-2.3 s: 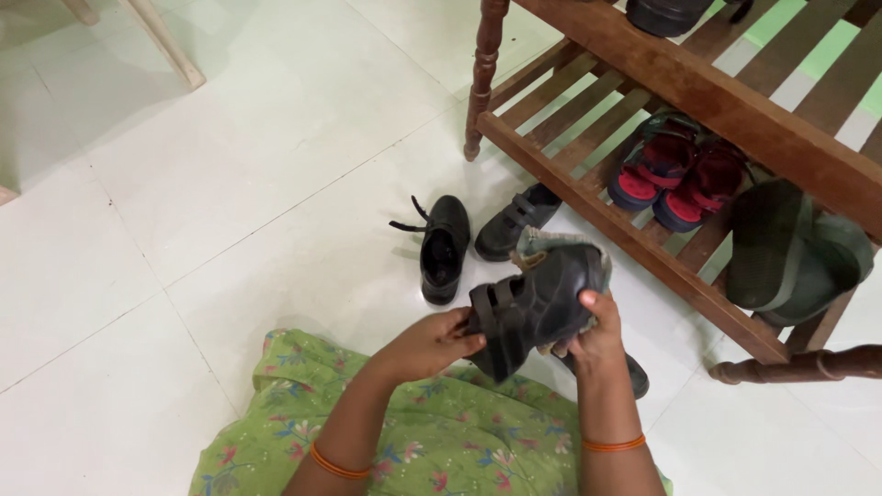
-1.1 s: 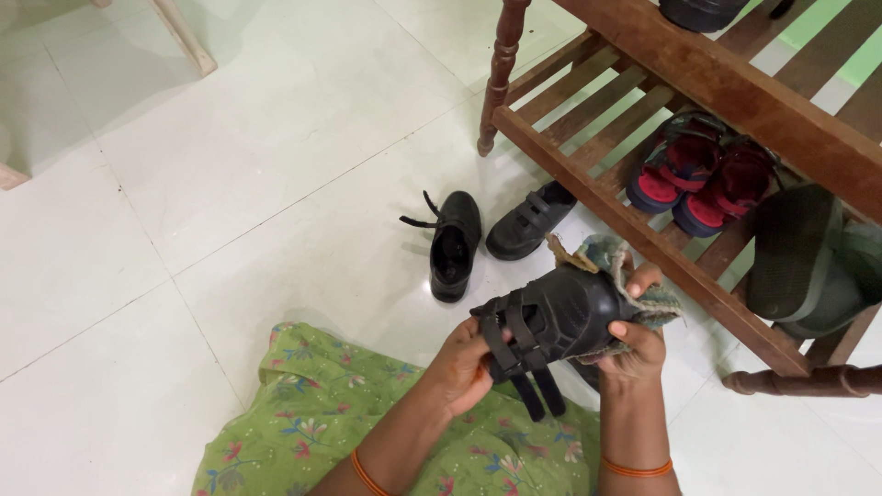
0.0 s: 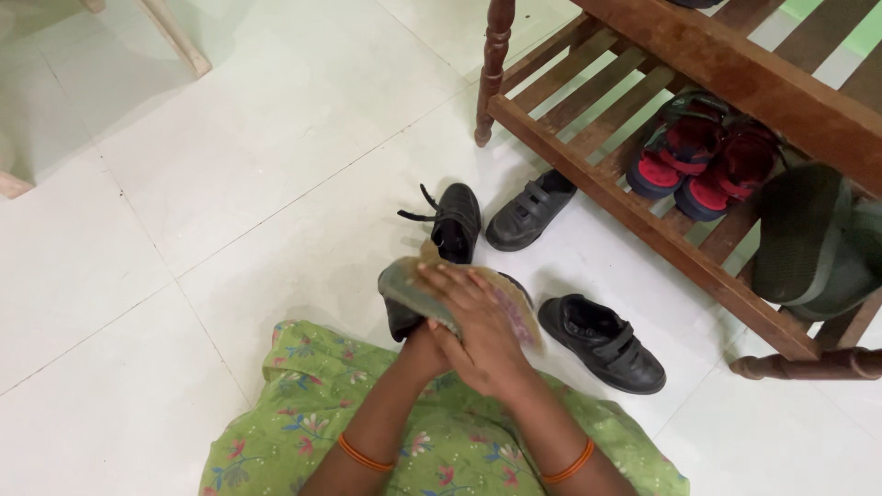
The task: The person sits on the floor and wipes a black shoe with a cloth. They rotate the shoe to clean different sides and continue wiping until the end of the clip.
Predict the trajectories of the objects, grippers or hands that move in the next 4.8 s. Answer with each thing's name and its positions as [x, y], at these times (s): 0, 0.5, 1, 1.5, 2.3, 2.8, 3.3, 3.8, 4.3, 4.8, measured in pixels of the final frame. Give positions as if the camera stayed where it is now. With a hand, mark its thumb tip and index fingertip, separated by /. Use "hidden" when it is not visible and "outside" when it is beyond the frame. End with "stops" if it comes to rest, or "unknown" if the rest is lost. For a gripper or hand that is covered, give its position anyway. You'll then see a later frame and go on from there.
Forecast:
black velcro shoe: [448, 300] [440, 295] [421, 281] [439, 276] [449, 288] [454, 266] [505, 313] [408, 244] [481, 321] [455, 284]
dirty wiping cloth: [455, 292] [469, 273] [464, 250] [488, 289] [506, 321] [510, 299] [558, 273] [454, 269] [474, 264] [465, 246]
left hand: [476, 332]/[477, 294] [454, 313]/[454, 316] [406, 281]/[408, 264] [455, 290]/[459, 278] [471, 330]/[463, 328] [461, 294]/[459, 260] [500, 343]/[492, 337] [414, 264]/[410, 243] [488, 334]/[491, 326] [467, 294]/[471, 264]
right hand: [440, 321]/[423, 280] [483, 312]/[452, 267] [479, 301]/[453, 257] [535, 277]/[517, 251] [506, 287]/[496, 299] [517, 287]/[509, 278] [563, 234]/[604, 212] [465, 303]/[451, 263] [493, 287]/[471, 266] [478, 289]/[473, 259]

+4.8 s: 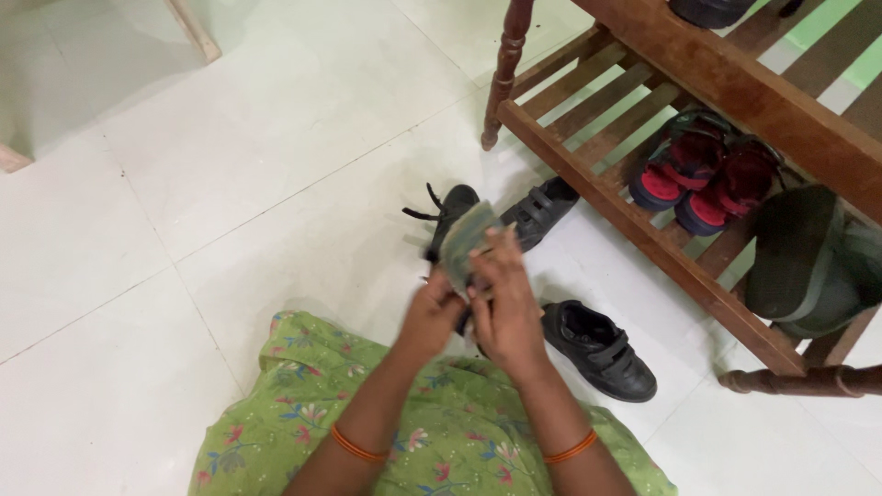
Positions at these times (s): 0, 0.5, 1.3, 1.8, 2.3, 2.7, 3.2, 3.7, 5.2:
black velcro shoe: [458, 282] [470, 264] [463, 262] [451, 264] [404, 237] [477, 313] [454, 303] [388, 236] [452, 318]
dirty wiping cloth: [471, 245] [489, 264] [486, 275] [518, 255] [459, 252] [516, 261] [465, 248] [439, 255] [473, 301]
left hand: [468, 293]/[474, 264] [483, 301]/[487, 286] [477, 294]/[477, 287] [454, 275]/[455, 259] [408, 247]/[400, 231] [487, 326]/[491, 316] [455, 302]/[467, 287] [392, 246]/[385, 226] [443, 276]/[439, 305]
right hand: [481, 288]/[478, 258] [510, 278]/[490, 252] [513, 288]/[493, 265] [535, 259]/[533, 232] [472, 295]/[453, 262] [512, 271]/[506, 256] [462, 286]/[459, 249] [456, 311]/[441, 274] [503, 292]/[501, 260]

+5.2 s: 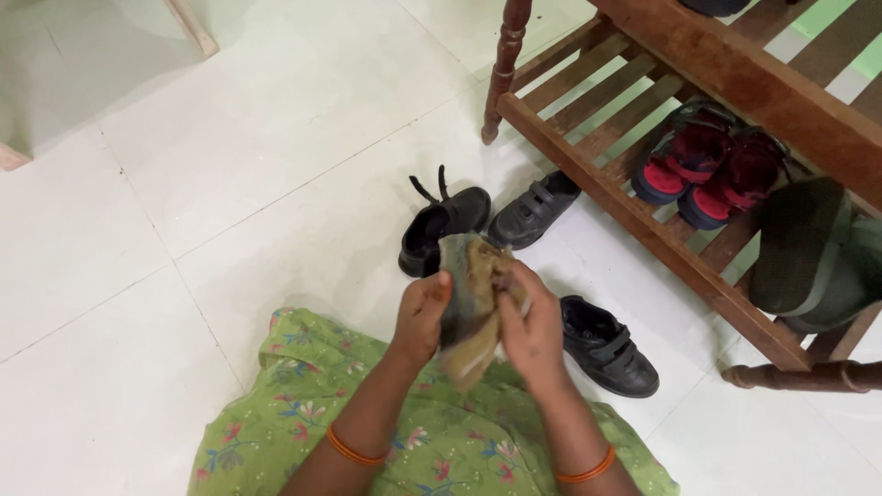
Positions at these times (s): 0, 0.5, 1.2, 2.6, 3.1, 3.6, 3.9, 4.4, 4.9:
black velcro shoe: [453, 320] [441, 304] [449, 280] [522, 279] [526, 276] [519, 278] [510, 273] [493, 282] [439, 279]
dirty wiping cloth: [474, 303] [466, 269] [541, 318] [581, 274] [595, 241] [590, 239] [590, 237] [561, 241] [488, 260]
left hand: [443, 278]/[440, 307] [430, 269]/[434, 292] [359, 246]/[391, 247] [470, 322]/[480, 313] [469, 295]/[475, 288] [482, 304]/[483, 286] [487, 307]/[482, 272] [451, 302]/[467, 287] [465, 308]/[467, 304]
right hand: [504, 293]/[502, 262] [460, 299]/[461, 269] [540, 274]/[501, 258] [589, 259]/[586, 235] [584, 261]/[591, 238] [572, 264]/[583, 238] [571, 269]/[588, 237] [556, 266]/[566, 237] [479, 294]/[472, 261]

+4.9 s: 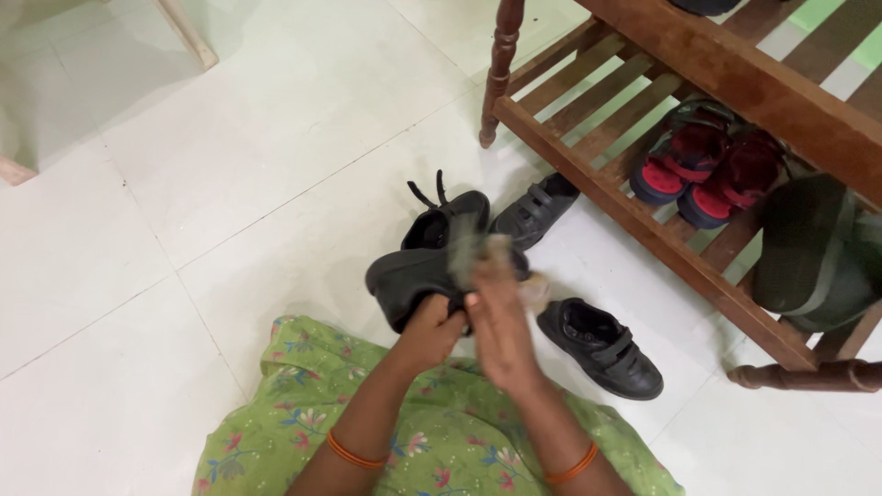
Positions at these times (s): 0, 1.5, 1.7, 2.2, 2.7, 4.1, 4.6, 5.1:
black velcro shoe: [438, 281] [441, 286] [437, 269] [459, 273] [454, 300] [440, 255] [430, 247] [451, 265]
dirty wiping cloth: [485, 262] [479, 249] [473, 273] [538, 262] [510, 255] [463, 250] [511, 309] [498, 282]
left hand: [464, 310]/[467, 306] [435, 294]/[444, 275] [411, 282]/[416, 268] [460, 300]/[465, 286] [457, 301]/[458, 287] [438, 288]/[446, 270] [414, 271]/[419, 260] [467, 292]/[471, 279]
right hand: [476, 296]/[470, 263] [487, 297]/[473, 259] [475, 311]/[463, 282] [526, 280]/[520, 247] [499, 282]/[494, 246] [457, 311]/[448, 265] [524, 289]/[512, 273] [516, 277]/[506, 241]

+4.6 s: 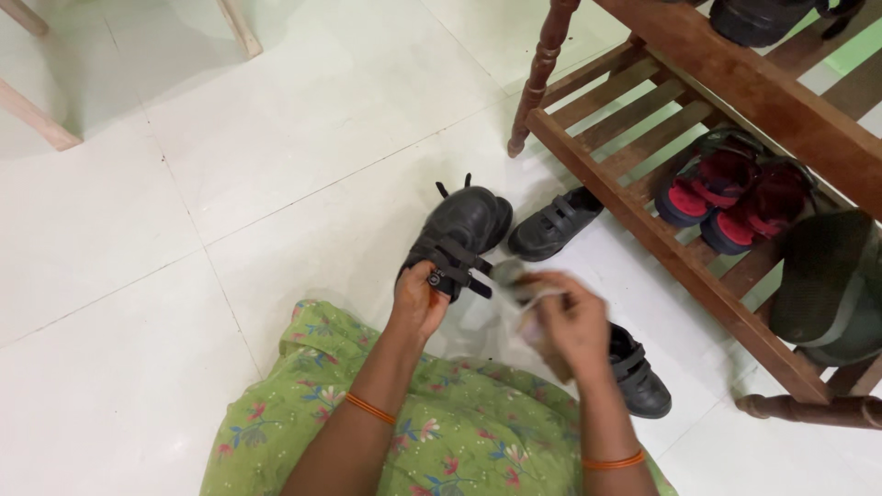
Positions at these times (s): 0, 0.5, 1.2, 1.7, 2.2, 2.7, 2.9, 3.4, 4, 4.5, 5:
black velcro shoe: [452, 242] [471, 262] [448, 256] [451, 268] [445, 254] [449, 279] [467, 267] [455, 286] [451, 286] [462, 276] [471, 260]
dirty wiping cloth: [531, 309] [520, 280] [492, 293] [498, 255] [581, 292] [531, 263] [528, 294] [508, 259] [517, 268] [522, 245] [532, 305]
left hand: [434, 265]/[440, 255] [485, 289]/[489, 278] [457, 295]/[463, 285] [463, 297]/[467, 285] [449, 277]/[452, 268] [463, 299]/[471, 292] [463, 285]/[468, 274] [488, 316]/[496, 287] [487, 321]/[489, 294] [473, 292]/[482, 280] [453, 267]/[456, 264]
right hand: [545, 290]/[535, 274] [538, 277]/[532, 242] [493, 314]/[486, 288] [489, 307]/[493, 252] [587, 285]/[593, 260] [504, 291]/[498, 260] [533, 302]/[534, 283] [514, 288]/[509, 259] [508, 297]/[492, 266] [528, 275]/[521, 245] [546, 300]/[540, 278]

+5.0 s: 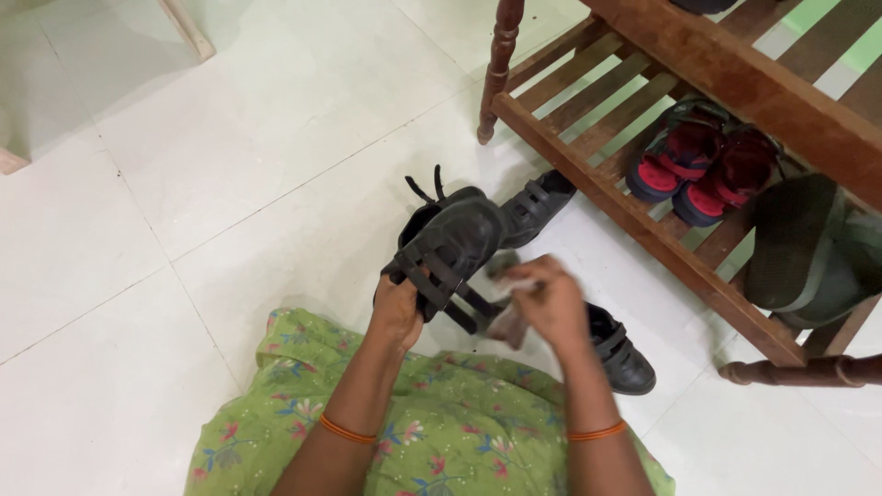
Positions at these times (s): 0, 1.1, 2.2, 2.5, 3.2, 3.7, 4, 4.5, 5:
black velcro shoe: [444, 256] [476, 249] [457, 245] [474, 288] [437, 246] [498, 278] [510, 303] [551, 316] [532, 291]
dirty wiping cloth: [509, 296] [513, 278] [516, 288] [562, 275] [478, 275] [561, 260] [536, 235] [595, 230] [594, 220]
left hand: [426, 265]/[429, 261] [462, 281]/[467, 269] [475, 283]/[471, 288] [455, 271]/[470, 274] [393, 256]/[408, 240] [441, 299]/[475, 280] [452, 321]/[472, 318] [479, 292]/[510, 315] [473, 307]/[491, 288]
right hand: [522, 291]/[514, 268] [509, 270]/[516, 247] [500, 276]/[500, 264] [562, 246]/[573, 231] [461, 297]/[479, 273] [588, 235]/[535, 234] [575, 252]/[561, 229] [621, 299]/[647, 241] [600, 296]/[620, 235]

